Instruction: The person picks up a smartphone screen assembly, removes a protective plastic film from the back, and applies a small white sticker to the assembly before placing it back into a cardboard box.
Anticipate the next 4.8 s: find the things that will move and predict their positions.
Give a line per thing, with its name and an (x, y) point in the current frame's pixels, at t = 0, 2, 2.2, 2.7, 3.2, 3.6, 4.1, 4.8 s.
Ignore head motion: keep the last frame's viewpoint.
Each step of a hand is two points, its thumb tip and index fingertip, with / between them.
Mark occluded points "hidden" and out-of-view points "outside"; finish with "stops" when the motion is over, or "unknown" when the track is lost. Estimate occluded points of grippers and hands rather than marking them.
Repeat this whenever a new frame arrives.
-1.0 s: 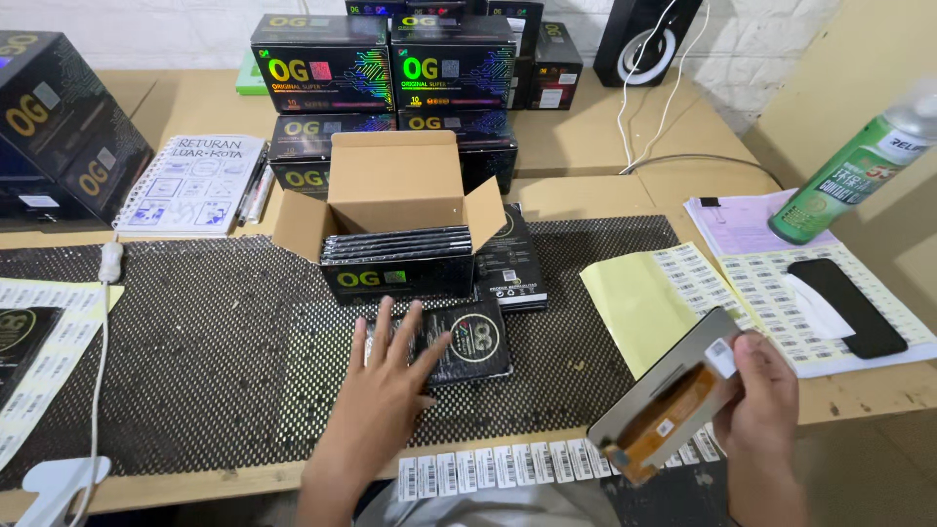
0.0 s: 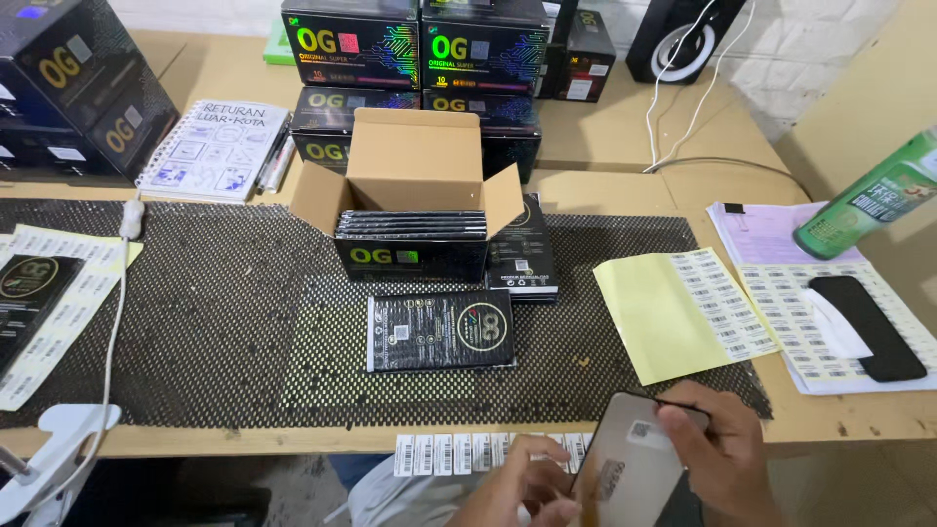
smartphone screen assembly: (630, 465) (517, 304) (535, 304) (563, 279) (563, 281) (562, 288) (568, 287) (635, 256)
left hand: (582, 512)/(567, 454) (493, 405)/(475, 437) (536, 424)/(523, 464) (565, 406)/(571, 424) (532, 401)/(507, 448) (569, 410)/(575, 418) (571, 415)/(566, 422) (535, 431)/(556, 415)
right hand: (670, 415)/(658, 427) (549, 352)/(574, 398) (570, 354)/(592, 410) (594, 342)/(613, 403) (591, 342)/(610, 404) (596, 349)/(616, 409) (590, 356)/(613, 414) (640, 335)/(650, 404)

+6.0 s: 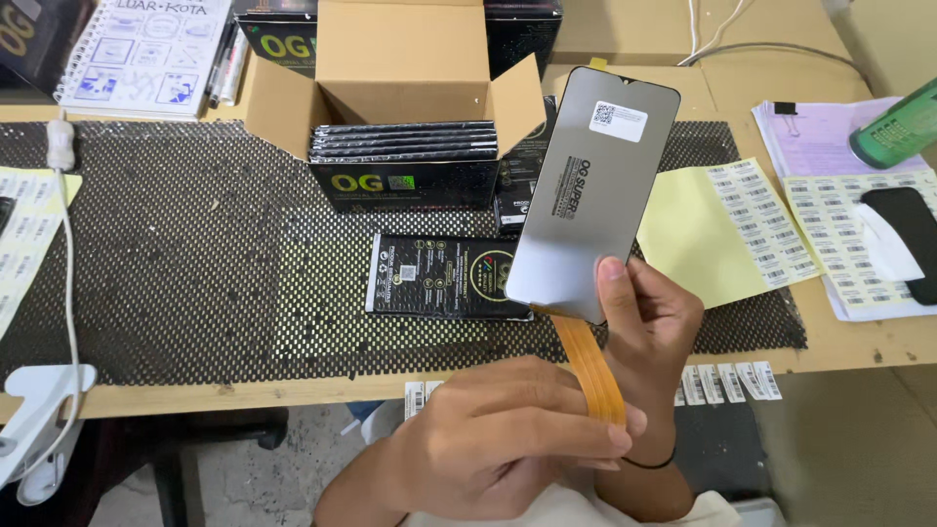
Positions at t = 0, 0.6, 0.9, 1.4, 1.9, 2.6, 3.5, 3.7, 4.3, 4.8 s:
smartphone screen assembly: (593, 196) (576, 209) (624, 206) (516, 239) (537, 264) (516, 302) (494, 319) (526, 314) (530, 278) (481, 242)
clear printed protective film: hidden hidden hidden hidden hidden hidden (494, 319) (526, 314) (517, 354) (622, 369)
left hand: (588, 449)/(615, 454) (574, 433)/(587, 426) (499, 521)/(523, 493) (541, 476)/(531, 425) (536, 412)/(541, 412) (563, 368)/(569, 365) (409, 371)/(408, 347) (456, 376)/(436, 328) (531, 378)/(512, 345) (504, 366)/(436, 306)
right hand: (610, 266)/(635, 337) (585, 288)/(623, 356) (633, 285)/(641, 362) (547, 329)/(562, 382) (577, 357)/(600, 407) (567, 325)/(565, 356) (579, 323)/(587, 290) (626, 298)/(632, 274) (557, 441)/(554, 433) (729, 338)/(717, 341)

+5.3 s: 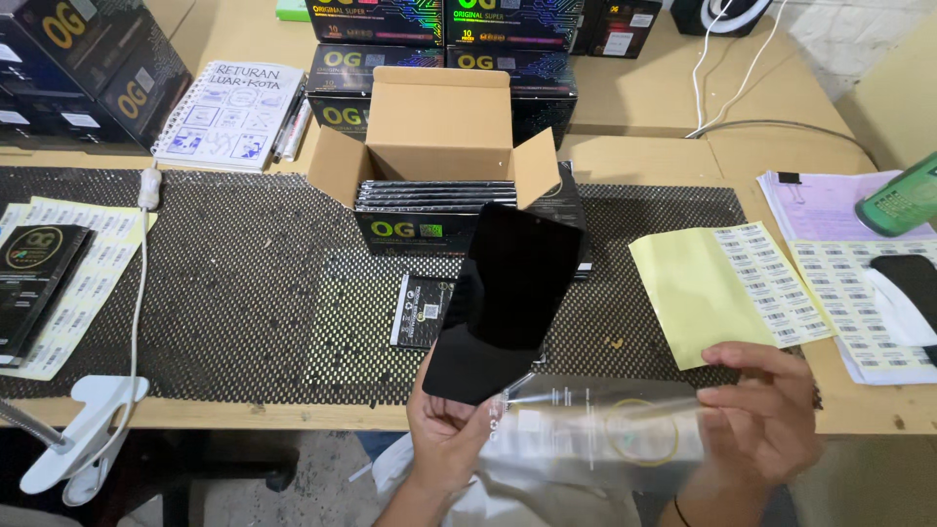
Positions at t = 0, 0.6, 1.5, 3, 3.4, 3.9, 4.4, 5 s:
smartphone screen assembly: (502, 307) (494, 334) (605, 390) (596, 328) (598, 324) (595, 342) (570, 355) (579, 372)
clear printed protective film: (608, 427) (590, 453) (615, 387) (596, 328) (598, 324) (595, 342) (570, 355) (579, 372)
left hand: (497, 411)/(447, 349) (486, 433)/(437, 370) (551, 444)/(568, 383) (516, 370)/(545, 338) (515, 373)/(540, 347) (513, 384)/(537, 357) (483, 382)/(504, 360) (488, 396)/(508, 381)
right hand: (713, 419)/(710, 397) (698, 448)/(691, 430) (710, 372)/(701, 377) (634, 399)/(630, 392) (556, 393)/(534, 384) (667, 323)/(654, 312) (750, 359)/(708, 308) (652, 354)/(644, 368)

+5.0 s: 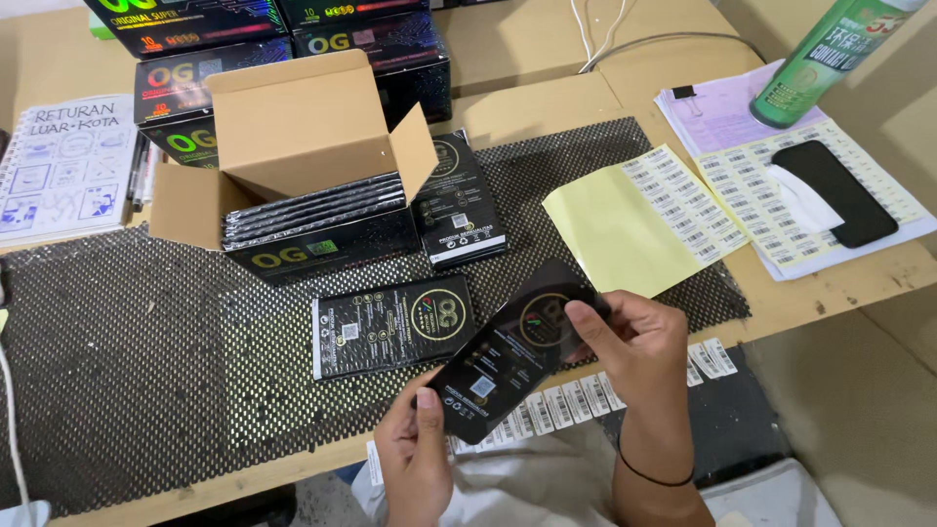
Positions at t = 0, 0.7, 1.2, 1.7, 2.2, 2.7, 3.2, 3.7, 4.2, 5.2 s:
smartphone screen assembly: (512, 351) (485, 368) (515, 380) (529, 400) (557, 465) (464, 335) (455, 327) (468, 264) (472, 257) (512, 241)
clear printed protective film: (512, 351) (485, 368) (515, 380) (529, 400) hidden hidden hidden hidden hidden hidden
left hand: (428, 402)/(449, 377) (392, 384)/(430, 378) unknown
right hand: (574, 317)/(573, 330) (538, 384)/(545, 311) (596, 368)/(581, 293) (661, 303)/(638, 264) (648, 396)/(613, 399) (489, 381)/(500, 387) (491, 353)/(541, 381) (510, 295)/(569, 345) (504, 305)/(568, 355) (525, 294)/(570, 355)

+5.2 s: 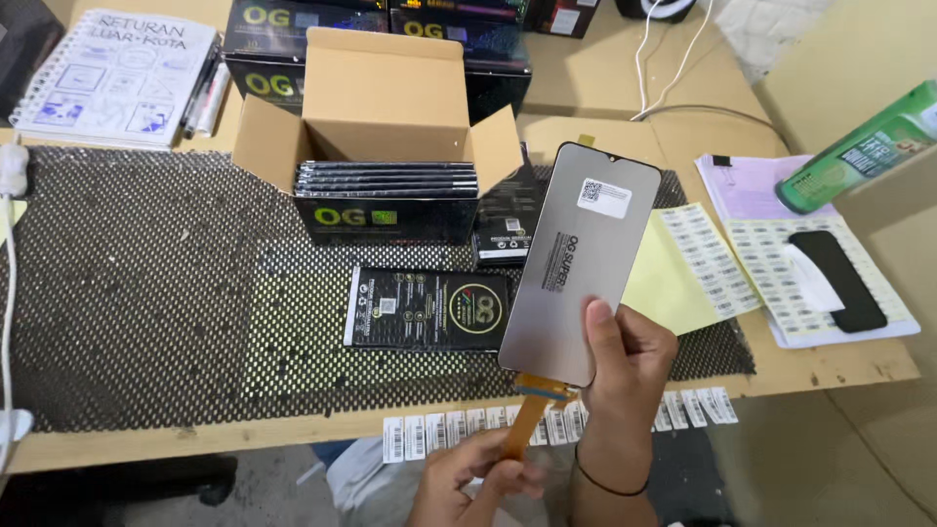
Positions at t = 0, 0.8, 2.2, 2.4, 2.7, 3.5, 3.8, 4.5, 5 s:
smartphone screen assembly: (577, 263) (535, 328) (519, 390) (527, 393) (525, 390) (504, 381) (504, 373) (518, 383) (564, 406)
small white barcode sticker: hidden (756, 415) (726, 407) (822, 446) (687, 435) (535, 370) (521, 361) (533, 363) (591, 385)
left hand: (522, 473)/(524, 448) (472, 495)/(398, 381) (506, 433)/(486, 399) (508, 435)/(498, 402) (494, 434)/(483, 399) (481, 434)/(482, 389) (482, 430)/(472, 384) (499, 441)/(480, 406) (525, 457)/(511, 417)
right hand: (594, 315)/(624, 383) (554, 368)/(582, 419) (722, 418)/(723, 419) (802, 443)/(819, 454) (663, 432)/(691, 459) (515, 404)/(540, 389) (532, 380)/(551, 357) (537, 361)/(578, 349) (539, 405)/(599, 344)

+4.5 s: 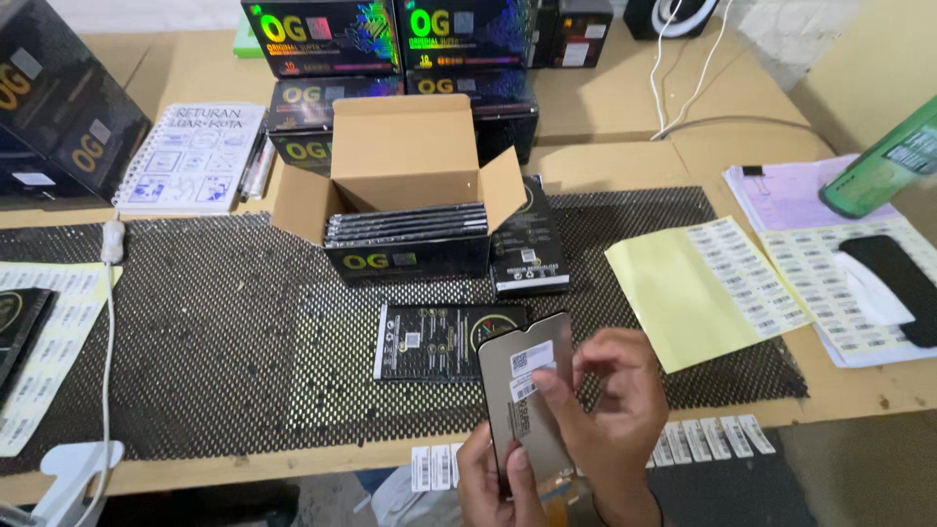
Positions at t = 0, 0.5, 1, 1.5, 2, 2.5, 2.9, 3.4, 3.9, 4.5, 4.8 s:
smartphone screen assembly: (530, 403) (580, 424) (622, 395) (651, 332) (726, 343) (677, 354) (581, 373) hidden hidden hidden hidden
black OG packaging sleeve: (445, 341) (445, 341) (451, 333) (488, 356) (495, 386) (474, 382) (494, 368) (388, 188) (401, 185) stops
small white barcode sticker: (530, 385) (595, 405) (653, 373) (703, 321) (776, 348) (702, 358) hidden hidden hidden hidden hidden
left hand: (518, 460)/(500, 425) (545, 477)/(532, 435) (494, 392)/(475, 301) (524, 422)/(486, 317) (533, 436)/(512, 350) (536, 420)/(497, 357) (521, 416)/(500, 330) (379, 198)/(394, 178) (431, 202)/(422, 206) (505, 232)/(474, 270) (521, 264)/(477, 285)
right hand: (542, 381)/(582, 368) (550, 425)/(611, 360) (666, 385)/(711, 321) (715, 339)/(765, 320) (784, 370)/(863, 374) (710, 375)/(802, 360) (558, 403)/(586, 392) (550, 448)/(558, 423) (532, 467)/(527, 472) (483, 498)/(478, 503) unknown

